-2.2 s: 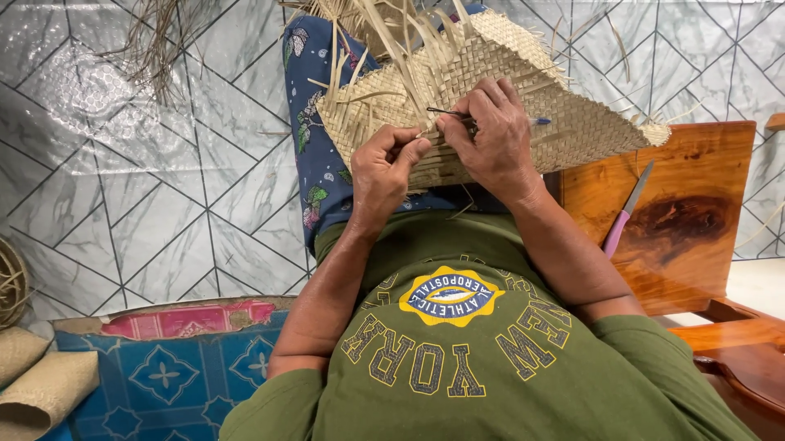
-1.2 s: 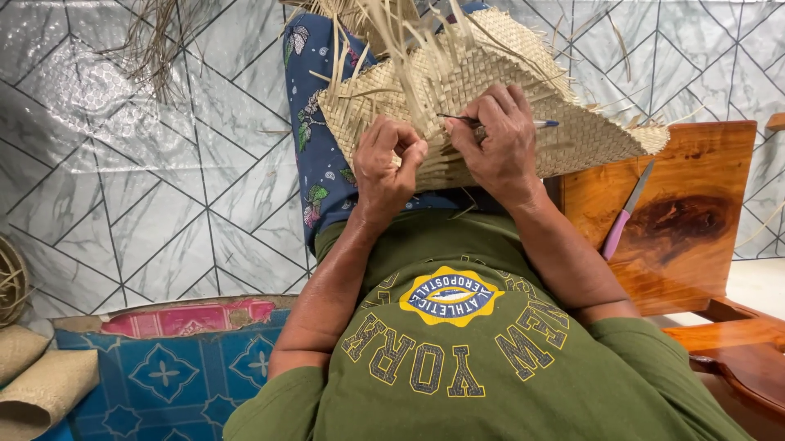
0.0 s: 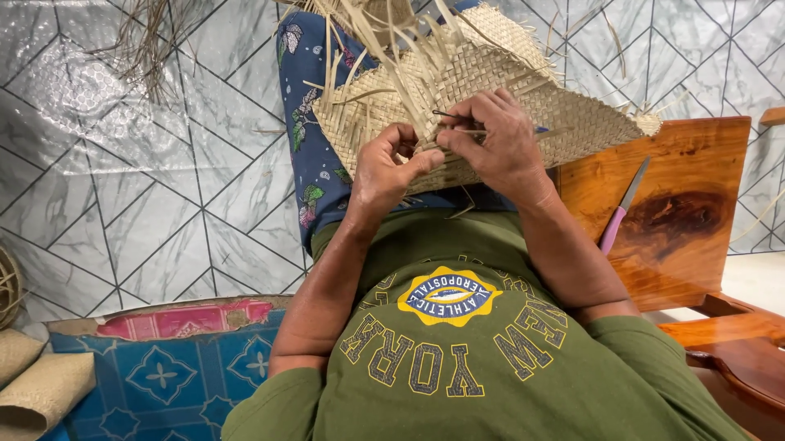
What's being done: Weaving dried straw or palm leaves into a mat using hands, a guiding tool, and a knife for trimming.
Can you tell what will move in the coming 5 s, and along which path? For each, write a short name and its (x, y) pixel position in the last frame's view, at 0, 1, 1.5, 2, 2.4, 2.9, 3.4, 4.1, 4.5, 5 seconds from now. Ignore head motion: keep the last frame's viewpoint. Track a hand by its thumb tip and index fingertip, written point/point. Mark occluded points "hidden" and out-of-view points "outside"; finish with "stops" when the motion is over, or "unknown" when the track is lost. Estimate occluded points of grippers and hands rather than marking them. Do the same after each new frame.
woven straw mat: (466, 100) (469, 102) (465, 106) (461, 106) (464, 111) (455, 114) (452, 113) (453, 115) (458, 122) (460, 132)
pen-like guiding tool with blue tip: (491, 121) (488, 120) (492, 127) (487, 128) (487, 138) (482, 136) (479, 136) (482, 139) hidden hidden
left hand: (443, 154)/(423, 146) (424, 129)/(423, 143) (425, 167)/(414, 147) (431, 150)/(421, 154) (425, 144)/(415, 153) (426, 166)/(411, 148) (419, 149)/(412, 142) (424, 142)/(415, 139) (409, 144)/(391, 134) (400, 123)/(412, 106)
right hand: (435, 135)/(447, 126) (440, 124)/(453, 122) (438, 144)/(460, 138) (443, 138)/(451, 137) (440, 145)/(453, 142) (432, 148)/(451, 139) (427, 148)/(444, 137) (435, 140)/(441, 139) (693, 111)/(729, 105) (612, 208)/(643, 211)

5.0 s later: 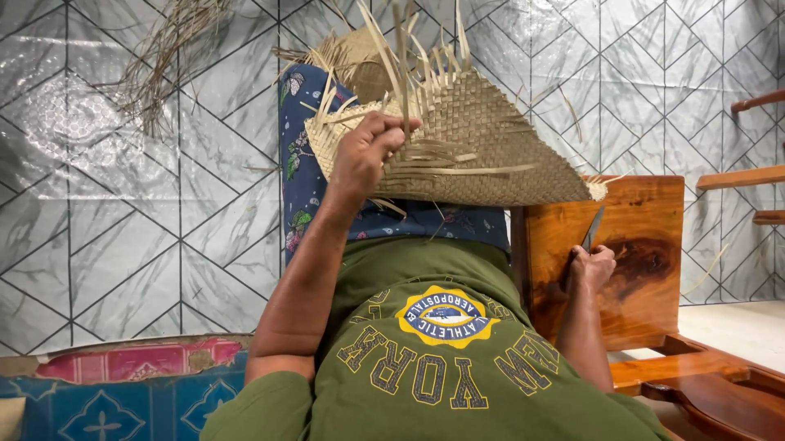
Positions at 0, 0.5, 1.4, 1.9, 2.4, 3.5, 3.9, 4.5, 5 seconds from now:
pen-like guiding tool with blue tip: hidden hidden (510, 157) (491, 163) (474, 168) (484, 173) (504, 192) (485, 183) (625, 165)
knife with pink-purple handle: (584, 247) (634, 227) (461, 168) (485, 177) (449, 180) (445, 161) (468, 186) (454, 167) (628, 157)
left hand: (405, 134)/(415, 122) (428, 133)/(424, 129) (442, 156)/(448, 150) (429, 155)/(433, 156) (427, 152)/(428, 155) (434, 144)/(428, 150) (444, 172)/(437, 176) (442, 151)/(442, 156) (404, 153)/(403, 151)
right hand: (572, 246)/(597, 249) (634, 221)/(648, 222) (469, 169)/(458, 142) (483, 158)/(480, 101) (443, 161)/(435, 118) (449, 165)/(445, 125) (472, 192)/(465, 155) (457, 169)/(455, 125) (635, 113)/(654, 66)

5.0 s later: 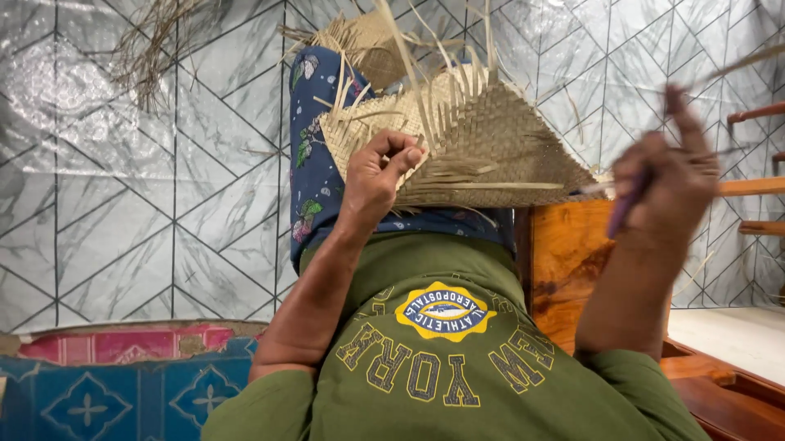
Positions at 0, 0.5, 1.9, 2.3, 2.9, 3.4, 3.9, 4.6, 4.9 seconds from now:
pen-like guiding tool with blue tip: (638, 179) hidden (516, 158) (522, 161) (525, 165) (503, 165) (506, 159) (502, 166) (496, 169)
knife with pink-purple handle: (644, 172) (611, 228) (592, 231) stops
left hand: (417, 156)/(416, 154) (434, 185)/(416, 129) (441, 157)/(430, 159) (441, 162)/(428, 160) (446, 162)/(430, 163) (451, 179)/(433, 180) (432, 169)/(428, 171) (438, 166)/(429, 150) (432, 160)/(428, 152)
right hand: (652, 127)/(673, 82) (615, 218)/(617, 219) (480, 151)/(470, 153) (481, 149)/(473, 155) (473, 151)/(475, 163) (478, 164)/(472, 175) (472, 159)/(466, 159) (463, 161)/(463, 160) (466, 164)/(467, 162)

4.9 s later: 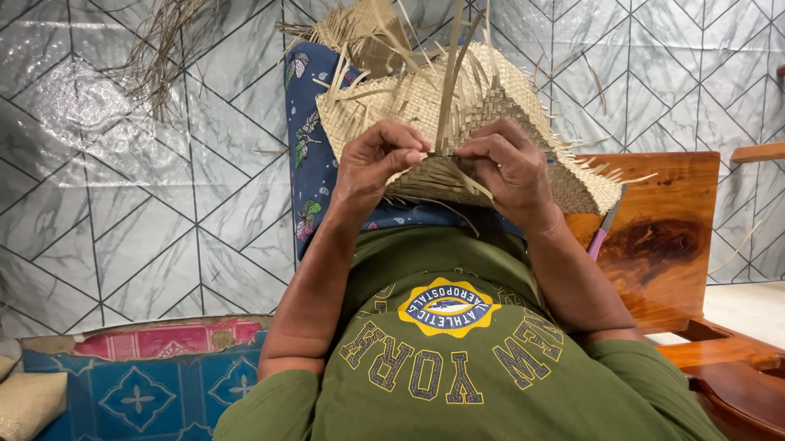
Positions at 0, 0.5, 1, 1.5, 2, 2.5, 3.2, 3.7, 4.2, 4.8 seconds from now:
pen-like guiding tool with blue tip: (495, 157) (490, 159) (490, 162) (485, 162) (482, 165) (481, 166) (486, 162) (498, 164) stops
left hand: (423, 154)/(419, 145) (424, 157)/(397, 154) (432, 164)/(429, 161) (423, 147)/(423, 147) (419, 161)/(413, 159) (418, 165)/(416, 159) (441, 186)/(426, 151) (434, 174)/(425, 157) (435, 153)/(427, 149) (436, 158)/(432, 153)
right hand: (463, 153)/(462, 152) (458, 151)/(456, 150) (457, 152)/(457, 150) (454, 150)/(455, 147) (449, 156)/(450, 154) (451, 154)/(451, 152) (454, 155)/(446, 153) (455, 170)/(459, 164) (466, 157)/(458, 160) (471, 152)/(462, 155)

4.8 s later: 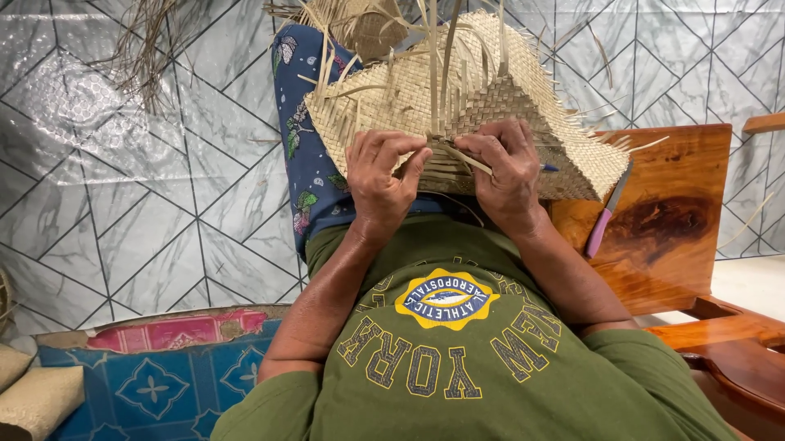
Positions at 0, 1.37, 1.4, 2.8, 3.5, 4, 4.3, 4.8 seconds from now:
pen-like guiding tool with blue tip: (497, 153) (503, 154) (503, 154) (521, 160) (524, 157) (528, 156) (524, 154) (519, 158)
left hand: (430, 147)/(425, 143) (435, 155)/(424, 152) (434, 155)/(424, 152) (438, 163)/(425, 136) (437, 150)/(425, 146) (431, 154)/(422, 160) (450, 148)/(432, 140) (444, 140)/(432, 143)
right hand: (467, 139)/(457, 143) (457, 150)/(454, 152) (457, 150)/(454, 151) (487, 151)/(473, 155) (492, 148)/(479, 151) (501, 146)/(481, 149) stops

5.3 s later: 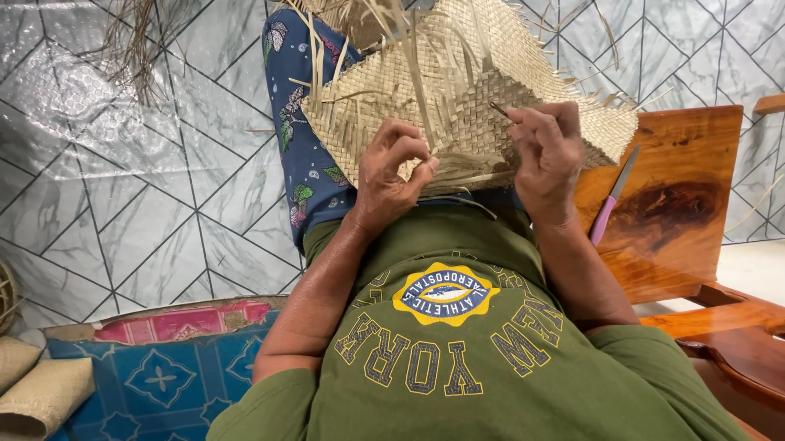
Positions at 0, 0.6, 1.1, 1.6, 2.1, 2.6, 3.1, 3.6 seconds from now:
pen-like guiding tool with blue tip: (530, 130) (493, 129) (490, 132) (491, 139) (491, 132) (496, 126) (497, 125) (494, 146)
left hand: (434, 155)/(427, 162) (427, 152)/(419, 148) (422, 150)/(416, 153) (426, 152)/(415, 159) (430, 126)/(424, 154) (424, 130)/(415, 149) (434, 141)/(424, 142) (422, 136)/(415, 136)
right hand: (524, 120)/(504, 112) (453, 129)/(465, 130) (452, 128)/(463, 132) (455, 133)/(466, 139) (447, 129)/(466, 135) (455, 119)/(470, 128) (468, 118)/(483, 129) (463, 137)/(478, 148)

